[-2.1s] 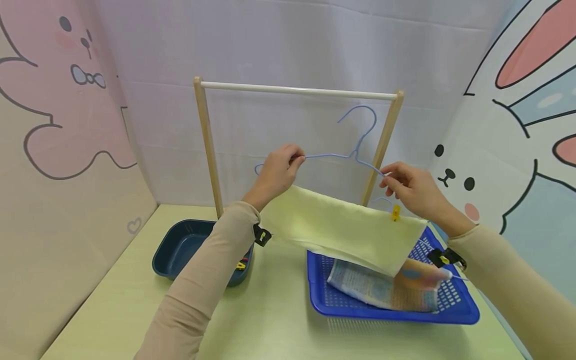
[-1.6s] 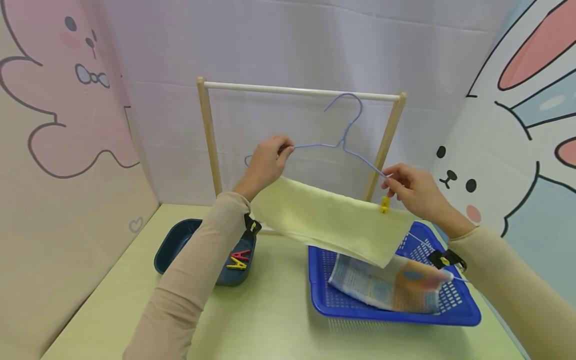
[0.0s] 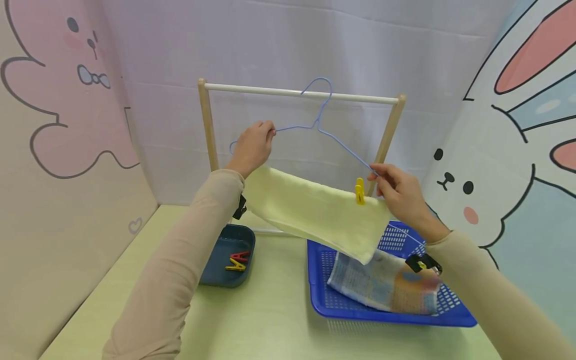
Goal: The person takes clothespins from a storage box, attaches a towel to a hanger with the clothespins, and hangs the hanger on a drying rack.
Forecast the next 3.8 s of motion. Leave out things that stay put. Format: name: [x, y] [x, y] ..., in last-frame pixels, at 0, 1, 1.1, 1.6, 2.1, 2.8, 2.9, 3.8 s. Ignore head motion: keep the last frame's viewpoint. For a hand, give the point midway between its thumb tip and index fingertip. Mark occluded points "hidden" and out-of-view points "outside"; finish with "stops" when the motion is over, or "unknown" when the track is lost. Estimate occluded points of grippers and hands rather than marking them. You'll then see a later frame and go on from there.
blue wire hanger: [316, 127] [305, 120] [305, 121] [300, 124] [292, 129] [278, 132] [277, 133] [271, 132]
pale yellow towel: [313, 212] [309, 208] [309, 209] [306, 209] [303, 211] [293, 212] [292, 212] [285, 210]
yellow clothespin: [359, 191] [347, 181] [345, 181] [342, 183] [335, 185] [320, 188] [318, 188] [310, 187]
left hand: [274, 133] [269, 128] [269, 128] [267, 134] [261, 141] [252, 144] [252, 143] [250, 137]
right hand: [372, 172] [359, 162] [359, 162] [355, 163] [346, 165] [329, 168] [327, 168] [318, 168]

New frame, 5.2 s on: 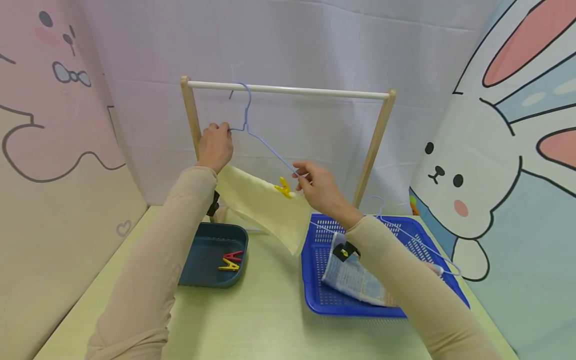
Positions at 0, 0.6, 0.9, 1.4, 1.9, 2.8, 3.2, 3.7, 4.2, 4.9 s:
pale yellow towel: [265, 206] [261, 203] [261, 201] [256, 197] stops
left hand: [228, 131] [228, 129] [226, 128] [226, 145] [218, 180] [230, 229] [232, 241] [236, 250] [237, 256] [235, 261]
right hand: [294, 171] [293, 178] [297, 183] [313, 193] [332, 211] [367, 223] [374, 227] [380, 229] [389, 230] [394, 228]

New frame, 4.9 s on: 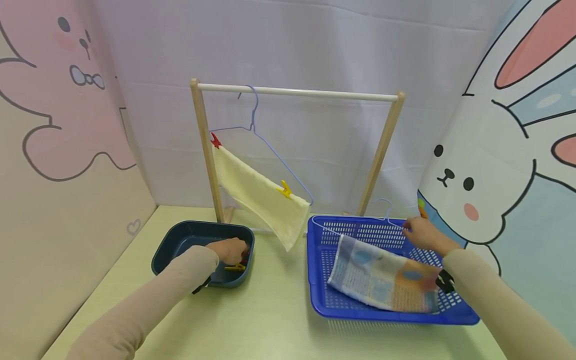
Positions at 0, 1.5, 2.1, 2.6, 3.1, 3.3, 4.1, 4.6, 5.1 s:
blue wire hanger: [388, 220] [392, 215] [394, 210] [395, 207] [397, 204] [398, 202] [403, 186] [410, 175] [414, 169]
patterned blue and orange towel: [383, 276] [383, 276] [383, 276] [383, 276] [383, 276] [383, 276] [390, 269] [398, 265] [397, 262]
red clothespin: [244, 258] [242, 247] [244, 233] [251, 227] [259, 225] [264, 225] [287, 227] [306, 222] [323, 215]
left hand: [240, 260] [239, 251] [246, 236] [253, 230] [263, 230] [269, 230] [289, 232] [306, 227] [325, 221]
right hand: [402, 231] [406, 227] [398, 214] [393, 209] [394, 204] [395, 201] [399, 185] [406, 175] [409, 168]

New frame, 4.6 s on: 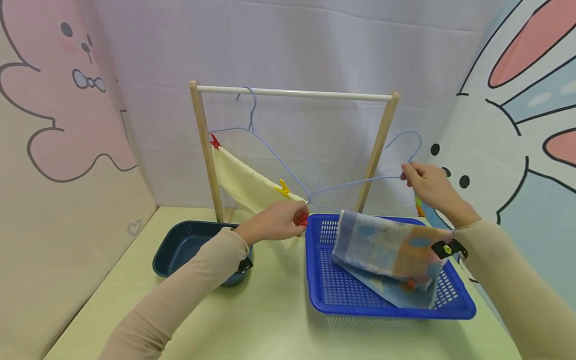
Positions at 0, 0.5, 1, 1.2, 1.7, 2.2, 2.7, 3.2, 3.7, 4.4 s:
red clothespin: [303, 219] [319, 211] [330, 198] [333, 192] [340, 188] [346, 196] [346, 201] stops
left hand: [304, 225] [322, 218] [333, 204] [335, 200] [341, 195] [347, 199] [346, 203] stops
right hand: [401, 172] [404, 166] [401, 163] [399, 163] stops

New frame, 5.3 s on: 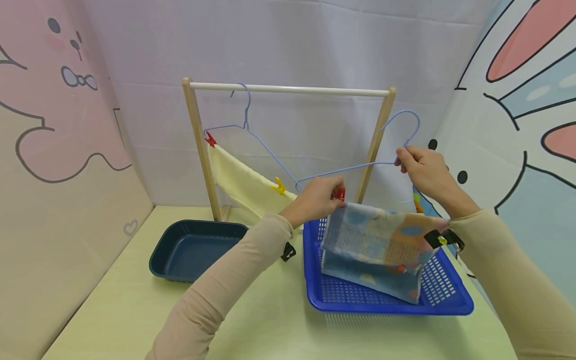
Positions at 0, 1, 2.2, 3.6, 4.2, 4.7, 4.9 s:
blue wire hanger: [400, 158] [405, 153] [414, 149] stops
patterned blue and orange towel: [378, 249] [377, 245] [378, 237] stops
red clothespin: [340, 195] [344, 186] [352, 174] stops
left hand: [341, 202] [327, 211] [248, 246] [230, 257] stops
right hand: [396, 158] [400, 152] [410, 148] stops

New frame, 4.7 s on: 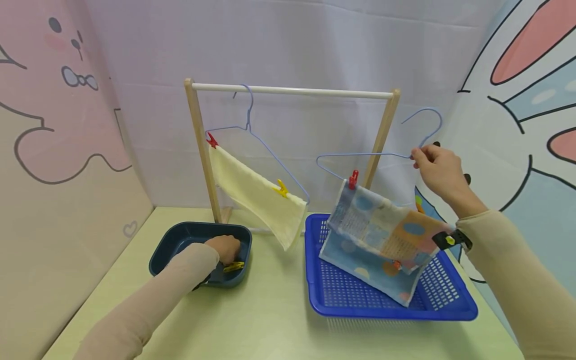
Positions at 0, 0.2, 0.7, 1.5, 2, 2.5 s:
yellow clothespin: [234, 266] [235, 264] [237, 257] [239, 250] [242, 246] [252, 238]
left hand: [230, 260] [231, 259] [231, 254] [236, 254] [237, 245] [246, 235]

